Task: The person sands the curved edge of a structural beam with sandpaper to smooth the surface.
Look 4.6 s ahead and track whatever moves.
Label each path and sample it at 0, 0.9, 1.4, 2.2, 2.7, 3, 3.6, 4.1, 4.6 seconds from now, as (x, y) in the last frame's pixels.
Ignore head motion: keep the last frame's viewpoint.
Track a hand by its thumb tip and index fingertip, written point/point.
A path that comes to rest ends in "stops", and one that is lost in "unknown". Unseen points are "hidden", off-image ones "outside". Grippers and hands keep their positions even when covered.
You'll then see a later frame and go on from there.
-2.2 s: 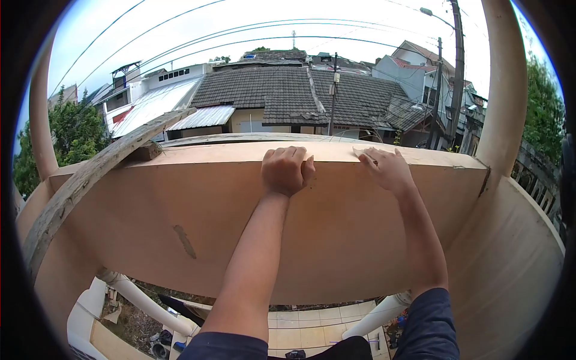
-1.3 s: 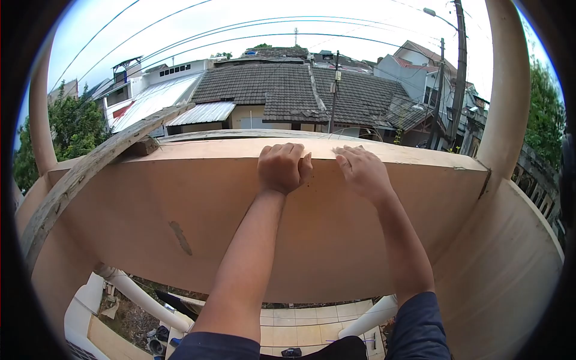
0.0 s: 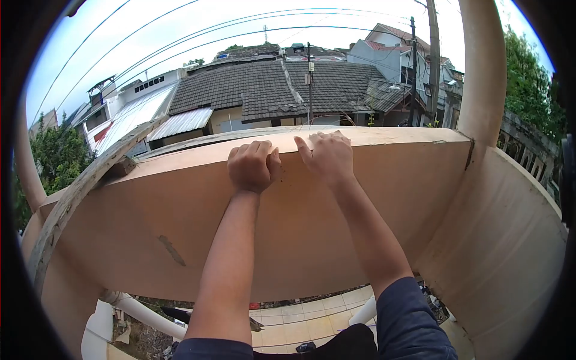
small pale piece of sandpaper: (314, 139) (291, 146) (302, 142) (290, 145) (269, 142) (268, 141) (242, 143) (255, 144) hidden
left hand: (273, 150)/(268, 148) (284, 151)/(279, 140) (302, 131)/(278, 146) (295, 144)/(282, 141) (266, 141)/(264, 140) (262, 145)/(266, 137) (238, 149)/(248, 144) (256, 143)/(246, 142) (277, 142)/(254, 140)
right hand: (297, 141)/(318, 141) (265, 127)/(280, 131) (300, 96)/(299, 115) (288, 101)/(298, 128) (275, 130)/(290, 133) (267, 130)/(290, 140) (277, 118)/(298, 132) (276, 124)/(300, 136) (279, 121)/(300, 128)

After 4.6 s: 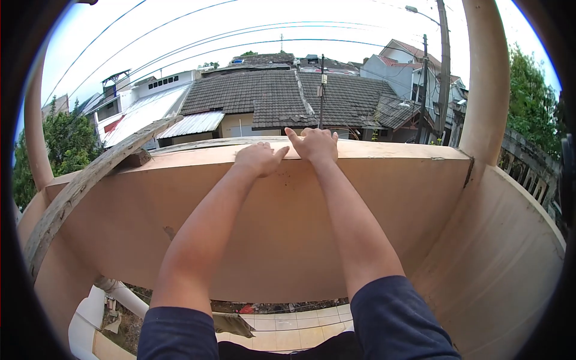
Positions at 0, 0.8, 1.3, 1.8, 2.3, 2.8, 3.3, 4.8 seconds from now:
left hand: (284, 149)/(264, 146) (280, 148)/(254, 156) (283, 149)/(259, 151) (299, 158)/(290, 148) (276, 148)/(270, 147) (290, 156)/(281, 148) (284, 151)/(278, 146) (276, 146)/(271, 151)
right hand: (288, 130)/(307, 138) (287, 139)/(302, 138) (289, 139)/(303, 135) (293, 141)/(304, 138) (293, 142)/(300, 139) (286, 142)/(300, 142) (287, 136)/(299, 142) (286, 128)/(299, 142)

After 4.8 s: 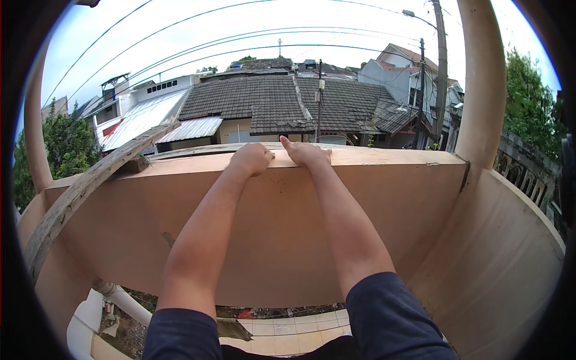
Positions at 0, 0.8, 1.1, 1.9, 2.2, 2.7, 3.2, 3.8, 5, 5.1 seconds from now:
small pale piece of sandpaper: hidden (292, 164) (275, 157) hidden hidden hidden hidden (268, 151) (275, 158) (276, 158)
left hand: (272, 154)/(267, 159) (284, 161)/(286, 162) (261, 154)/(260, 152) (254, 158)/(239, 142) (244, 150)/(238, 140) (241, 150)/(242, 142) (244, 155)/(245, 153) (245, 156)/(243, 153) (246, 155)/(242, 160) (246, 154)/(242, 159)
right hand: (281, 137)/(294, 150) (276, 139)/(284, 151) (267, 158)/(277, 157) (229, 138)/(241, 147) (272, 148)/(287, 144) (266, 150)/(292, 142) (260, 152)/(280, 146) (261, 153)/(275, 148) (270, 155)/(276, 158) (269, 154)/(276, 156)

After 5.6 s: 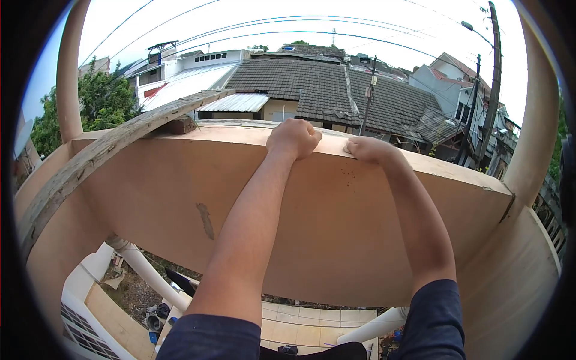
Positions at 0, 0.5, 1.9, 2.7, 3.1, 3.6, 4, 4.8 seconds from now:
small pale piece of sandpaper: hidden hidden hidden (326, 144) (354, 145) (356, 144) (331, 138) (318, 140)
left hand: (318, 135)/(310, 139) (317, 135)/(309, 139) (317, 129)/(309, 138) (313, 124)/(308, 134) (315, 129)/(307, 137) stops
right hand: (343, 145)/(346, 146) (338, 140)/(352, 136) (322, 144)/(340, 145) (320, 148)/(334, 138) (349, 147)/(355, 159) (353, 143)/(355, 142) (328, 141)/(331, 145) (322, 141)/(322, 142)

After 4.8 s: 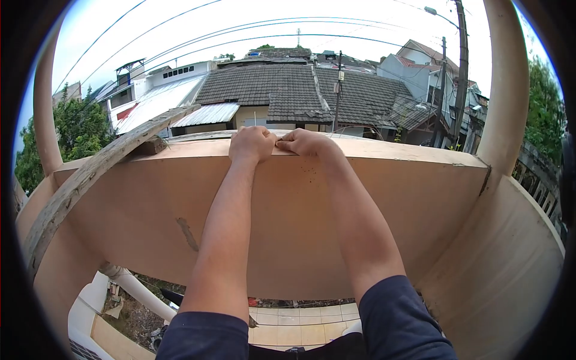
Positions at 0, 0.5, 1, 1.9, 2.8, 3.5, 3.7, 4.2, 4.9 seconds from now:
left hand: (270, 135)/(268, 137) (271, 134)/(265, 131) (286, 126)/(256, 115) (289, 131)/(268, 131) (290, 133)/(264, 125) (288, 127)/(267, 126) (290, 127)/(270, 135) (288, 125)/(266, 142) (288, 125)/(266, 146)
right hand: (281, 144)/(283, 144) (271, 147)/(272, 150) (269, 142)/(273, 147) (285, 143)/(288, 145) (279, 142)/(285, 143) (277, 144)/(276, 144) (292, 142)/(296, 139) (294, 141)/(297, 140) (284, 136)/(285, 137)

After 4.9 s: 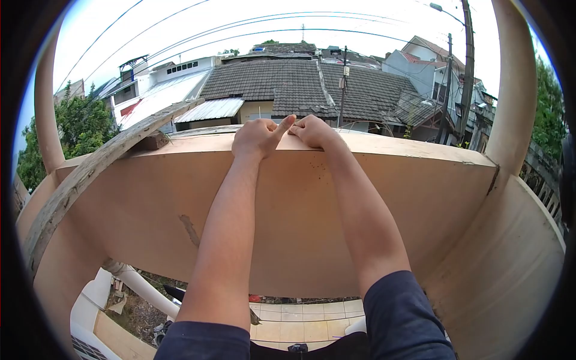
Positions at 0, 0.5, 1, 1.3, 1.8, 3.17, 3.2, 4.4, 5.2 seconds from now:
small pale piece of sandpaper: (292, 131) (298, 131) (304, 131) (301, 131) (295, 131) (303, 132) (303, 132) hidden hidden
right hand: (291, 130)/(293, 132) (306, 132)/(309, 133) (301, 136)/(302, 138) (308, 134)/(312, 132) (294, 137)/(293, 136) (299, 136)/(300, 134) (301, 135)/(303, 134) (309, 132)/(312, 132) (303, 135)/(304, 137)

